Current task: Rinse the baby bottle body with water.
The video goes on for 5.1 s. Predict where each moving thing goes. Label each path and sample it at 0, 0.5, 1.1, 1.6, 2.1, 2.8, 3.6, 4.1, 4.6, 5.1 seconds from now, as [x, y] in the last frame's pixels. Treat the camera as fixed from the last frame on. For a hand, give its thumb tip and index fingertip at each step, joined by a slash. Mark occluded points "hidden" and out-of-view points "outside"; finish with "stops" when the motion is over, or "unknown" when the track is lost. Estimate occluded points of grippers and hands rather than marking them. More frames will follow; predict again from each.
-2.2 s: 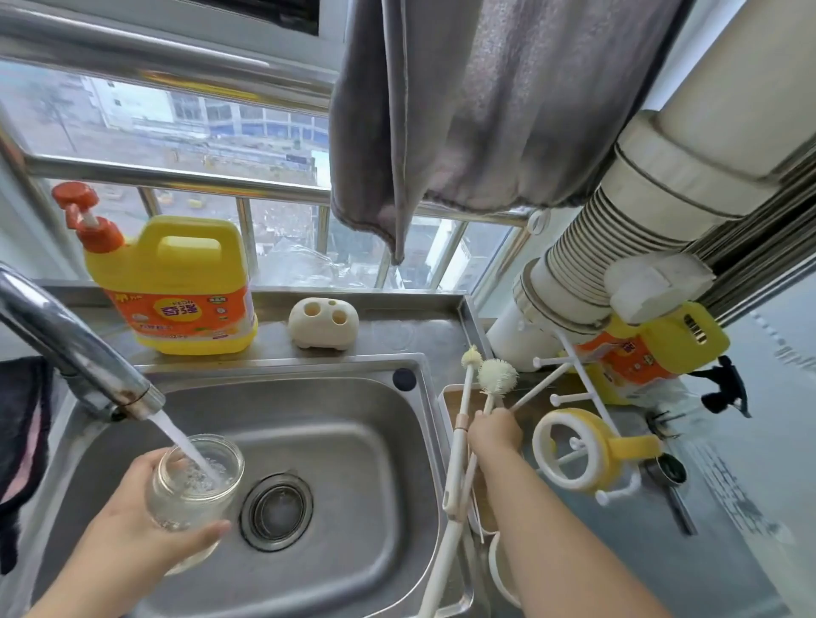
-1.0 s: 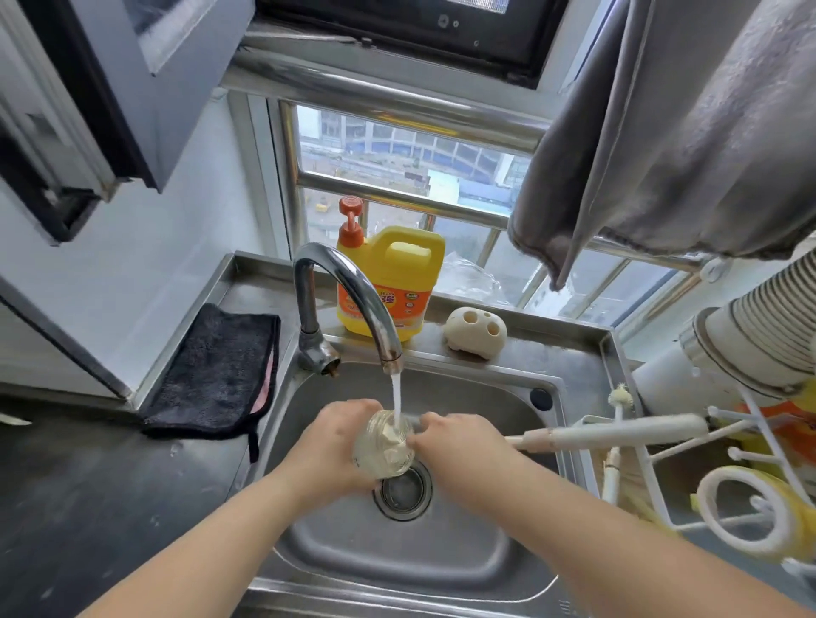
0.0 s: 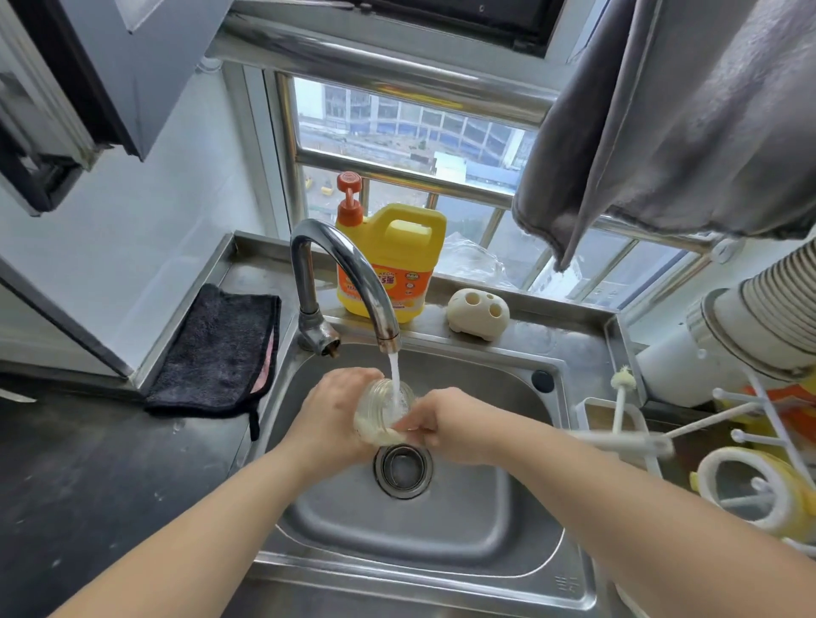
clear baby bottle body: [380, 413] [376, 418] [387, 417] [390, 420] [380, 417] [337, 389] [382, 423] [382, 418] [375, 406] [388, 399]
large white bottle brush with round head: [510, 433] [514, 424] [499, 451] [519, 412] [517, 380] [524, 465] [546, 390] [500, 441] [525, 382] [521, 380]
left hand: [389, 442]/[382, 375] [377, 457]/[382, 385] [383, 454]/[396, 387] [379, 457]/[394, 390] [377, 455]/[401, 386] [284, 405]/[334, 362] [383, 459]/[401, 390] [388, 453]/[389, 371] [382, 445]/[376, 374] [393, 435]/[384, 367]
right hand: [407, 434]/[387, 429] [453, 423]/[429, 428] [433, 438]/[406, 437] [451, 420]/[420, 426] [455, 393]/[414, 390] [478, 443]/[452, 439] [470, 394]/[434, 398] [437, 411]/[411, 407] [457, 399]/[418, 377] [458, 390]/[424, 388]

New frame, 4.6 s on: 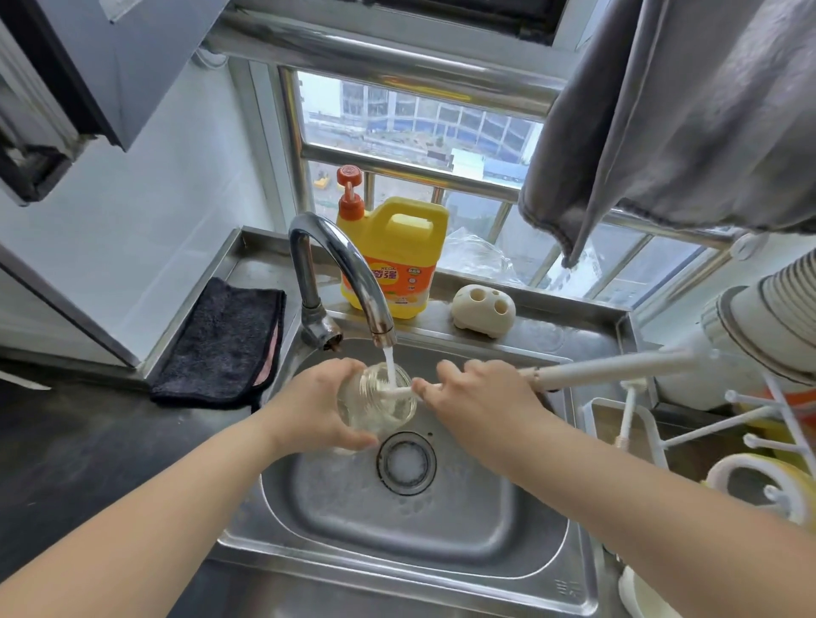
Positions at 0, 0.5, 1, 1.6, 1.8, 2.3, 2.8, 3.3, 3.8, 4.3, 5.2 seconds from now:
clear baby bottle body: [372, 401] [385, 395] [373, 397] [390, 410] [377, 404] [371, 404] [379, 403] [376, 400] [374, 397] [386, 398] [375, 405]
large white bottle brush with round head: [523, 380] [520, 377] [489, 411] [522, 409] [523, 391] [523, 431] [499, 463] [549, 394] [506, 446] [497, 450] [533, 414]
left hand: [378, 440]/[374, 369] [389, 431]/[382, 362] [379, 431]/[370, 355] [391, 448]/[390, 384] [383, 443]/[380, 383] [369, 441]/[369, 365] [378, 435]/[376, 353] [370, 436]/[376, 366] [372, 438]/[372, 360] [401, 438]/[384, 368] [374, 441]/[378, 376]
right hand: [453, 396]/[415, 373] [455, 386]/[421, 384] [412, 394]/[390, 397] [454, 413]/[427, 417] [450, 398]/[426, 400] [444, 419]/[420, 424] [423, 425]/[400, 433] [477, 401]/[432, 377] [450, 428]/[420, 424] [427, 417]/[417, 440] [460, 414]/[430, 408]

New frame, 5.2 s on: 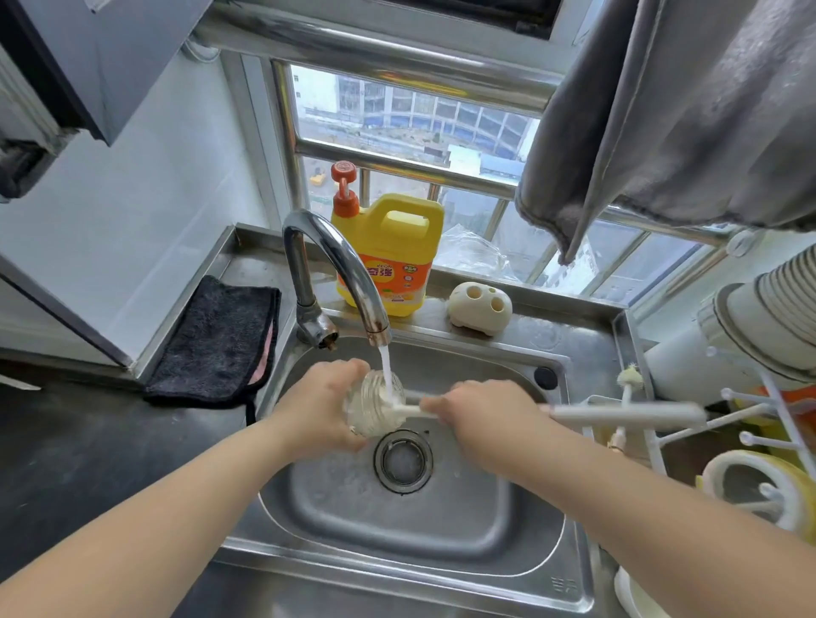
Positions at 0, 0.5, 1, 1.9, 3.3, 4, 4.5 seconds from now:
clear baby bottle body: [371, 404] [328, 376] [329, 364] [390, 406] [374, 387] [344, 380] [370, 397]
large white bottle brush with round head: [529, 413] [501, 492] [544, 489] [522, 381] [480, 474] [487, 495] [491, 467]
left hand: [369, 440]/[373, 375] [295, 368]/[326, 340] [295, 365]/[323, 330] [392, 450]/[396, 381] [373, 432]/[365, 355] [340, 434]/[349, 349] [348, 432]/[364, 365]
right hand: [456, 413]/[426, 407] [455, 439]/[426, 449] [504, 445]/[477, 444] [447, 404]/[429, 391] [401, 417]/[392, 444] [420, 437]/[405, 461] [422, 445]/[419, 466]

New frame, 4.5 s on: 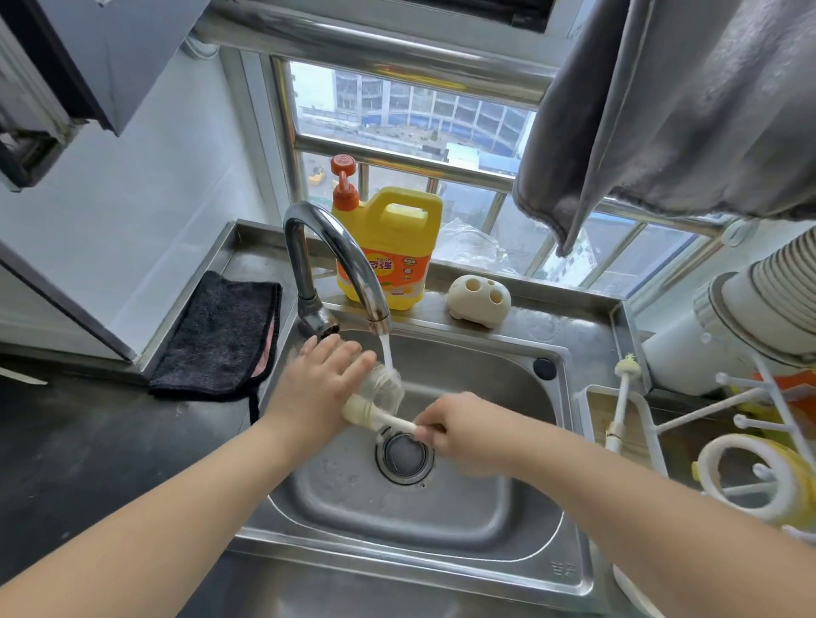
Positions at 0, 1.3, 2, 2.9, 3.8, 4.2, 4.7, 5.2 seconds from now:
clear baby bottle body: [371, 387] [380, 387] [388, 398] [368, 399] [329, 383] [382, 384] [385, 380] [329, 404]
large white bottle brush with round head: [491, 452] [486, 458] [487, 440] [523, 402] [524, 471] [512, 465] [516, 470] [459, 495]
left hand: [350, 422]/[365, 355] [378, 441]/[376, 363] [390, 432]/[384, 371] [365, 433]/[375, 361] [357, 415]/[317, 372] [387, 364]/[408, 377] [362, 343]/[401, 373] [341, 382]/[336, 396]
right hand: [423, 432]/[420, 452] [411, 412]/[398, 440] [418, 421]/[422, 445] [458, 412]/[441, 410] [485, 433]/[475, 445] [480, 421]/[460, 427] [488, 426]/[468, 428] [427, 444]/[406, 456]

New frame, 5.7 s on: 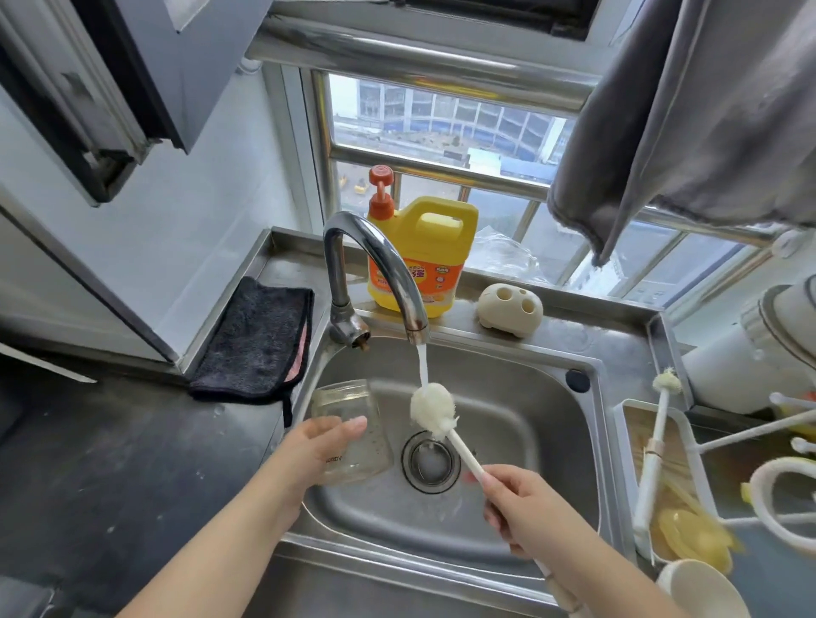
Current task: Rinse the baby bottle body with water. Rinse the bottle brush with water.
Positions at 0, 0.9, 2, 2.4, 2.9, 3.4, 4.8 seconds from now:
clear baby bottle body: [348, 432] [400, 426] [482, 437] [697, 337] [744, 353] [724, 349] [734, 372]
large white bottle brush with round head: [510, 516] [514, 485] [591, 559] [592, 571] [608, 581] stops
left hand: [369, 424]/[352, 424] [427, 456]/[405, 402] [492, 468]/[502, 395] [687, 347]/[753, 292] [743, 356]/outside [735, 368]/[798, 310] [723, 390]/[795, 331]
right hand: [479, 472]/[458, 481] [467, 449]/[472, 440] [559, 515]/[551, 518] [572, 532]/[561, 526] [597, 542]/[578, 523] [593, 538]/[574, 520] [584, 533]/[565, 513]

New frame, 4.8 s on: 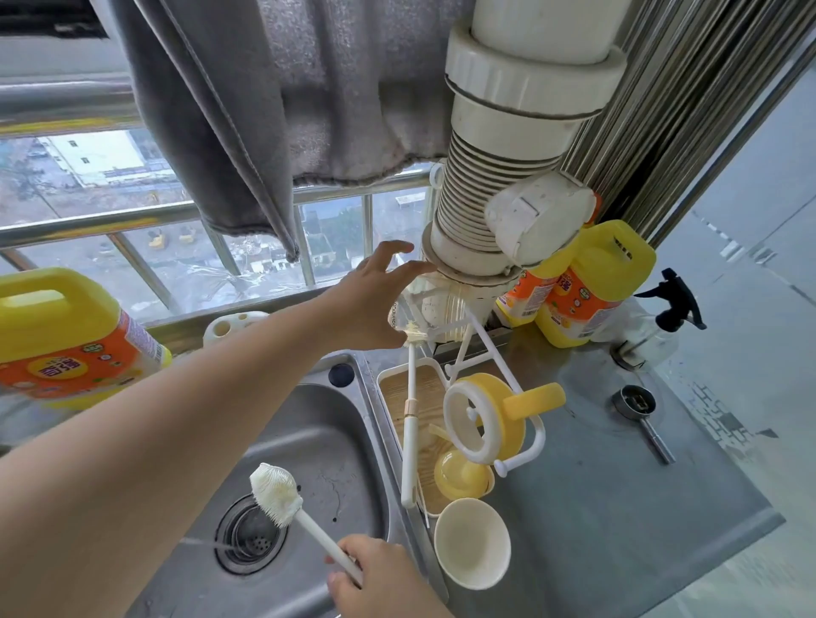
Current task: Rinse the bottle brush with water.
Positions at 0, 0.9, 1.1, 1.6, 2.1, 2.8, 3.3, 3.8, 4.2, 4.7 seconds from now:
large white bottle brush with round head: [367, 587] [338, 551] [331, 546] [356, 578] [218, 570] [191, 553] [179, 555] [151, 545] [72, 471] [42, 443]
chrome faucet handle: [2, 478] [2, 478] [2, 478] [2, 478] [2, 478] outside outside outside outside outside
left hand: [405, 338]/[434, 259] [348, 369]/[359, 293] [321, 376]/[327, 303] [216, 540]/[216, 514] [1, 586]/[6, 571] [7, 526]/[6, 487] unknown
right hand: [333, 554]/[322, 539] [299, 536]/[288, 535] [297, 528]/[285, 527] [332, 550]/[333, 580] [188, 535]/[158, 541] [176, 551]/[156, 561] [161, 544]/[140, 553] [134, 533]/[111, 539] [22, 440]/outside outside

